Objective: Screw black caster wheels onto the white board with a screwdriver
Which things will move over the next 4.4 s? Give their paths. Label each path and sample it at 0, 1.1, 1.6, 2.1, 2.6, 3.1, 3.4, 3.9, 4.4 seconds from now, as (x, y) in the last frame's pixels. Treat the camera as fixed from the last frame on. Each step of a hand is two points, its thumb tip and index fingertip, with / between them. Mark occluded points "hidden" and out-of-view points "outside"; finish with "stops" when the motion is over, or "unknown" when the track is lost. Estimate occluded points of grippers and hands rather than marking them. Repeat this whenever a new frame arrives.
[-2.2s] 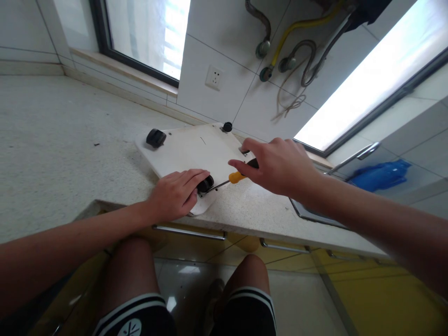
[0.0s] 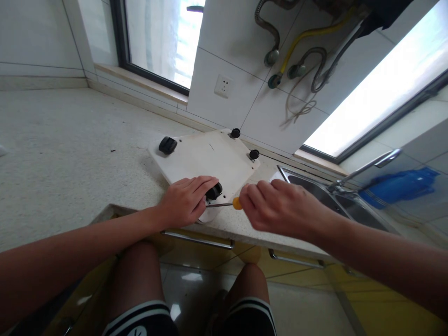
yellow and black screwdriver: (237, 203) (247, 188) (247, 189) (247, 192) (248, 193) (236, 189) (231, 190) (229, 193) (247, 173)
right hand: (253, 193)/(257, 197) (263, 174)/(264, 181) (260, 178)/(263, 184) (263, 187)/(266, 192) (241, 200)/(269, 199) (247, 176)/(256, 188) (240, 179)/(251, 185) (242, 184)/(248, 189) (237, 179)/(242, 184)

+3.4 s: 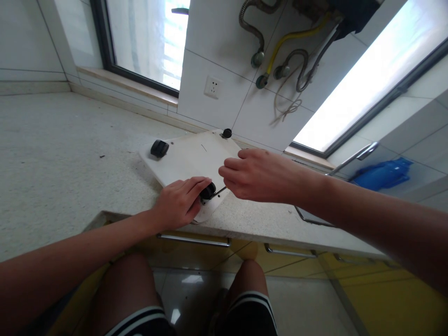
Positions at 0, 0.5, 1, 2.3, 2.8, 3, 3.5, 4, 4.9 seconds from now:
yellow and black screwdriver: (223, 189) (222, 192) (238, 171) (244, 174) (242, 171) (244, 169) (248, 170) (250, 173) hidden
right hand: (232, 177)/(243, 183) (234, 182)/(240, 186) (229, 178)/(234, 182) (241, 168)/(248, 158) (240, 164)/(252, 146) (246, 161)/(260, 141) (257, 166)/(267, 146) (258, 175)/(270, 152) unknown

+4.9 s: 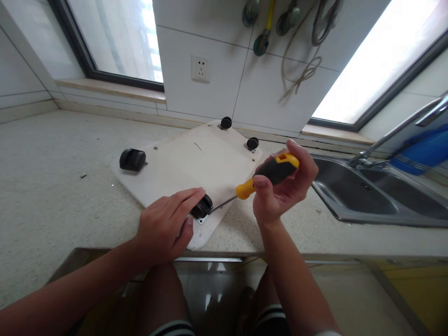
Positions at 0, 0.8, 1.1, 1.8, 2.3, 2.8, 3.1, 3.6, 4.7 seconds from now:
yellow and black screwdriver: hidden (251, 176) (252, 174) (254, 173) (261, 170) (259, 171) (256, 173) hidden (255, 172)
small dark screw: hidden (211, 214) hidden hidden hidden hidden (80, 177) (71, 181) (71, 181)
left hand: (189, 215)/(204, 194) (191, 215)/(206, 194) (208, 216)/(207, 204) (212, 210)/(209, 206) (220, 206)/(218, 205) (84, 157)/(82, 161) (81, 178)/(73, 182) (73, 177)/(60, 172) (189, 219)/(201, 201)

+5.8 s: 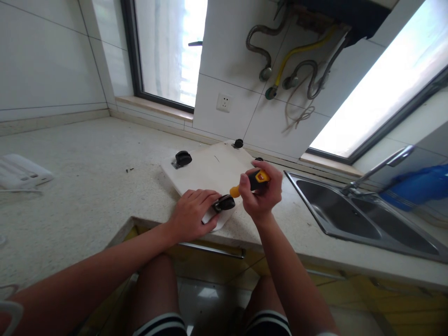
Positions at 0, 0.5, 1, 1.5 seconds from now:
yellow and black screwdriver: (246, 185) (238, 181) stops
right hand: (241, 176)/(254, 162) (235, 171)/(245, 157) (231, 167)/(240, 154) (240, 176)/(240, 156)

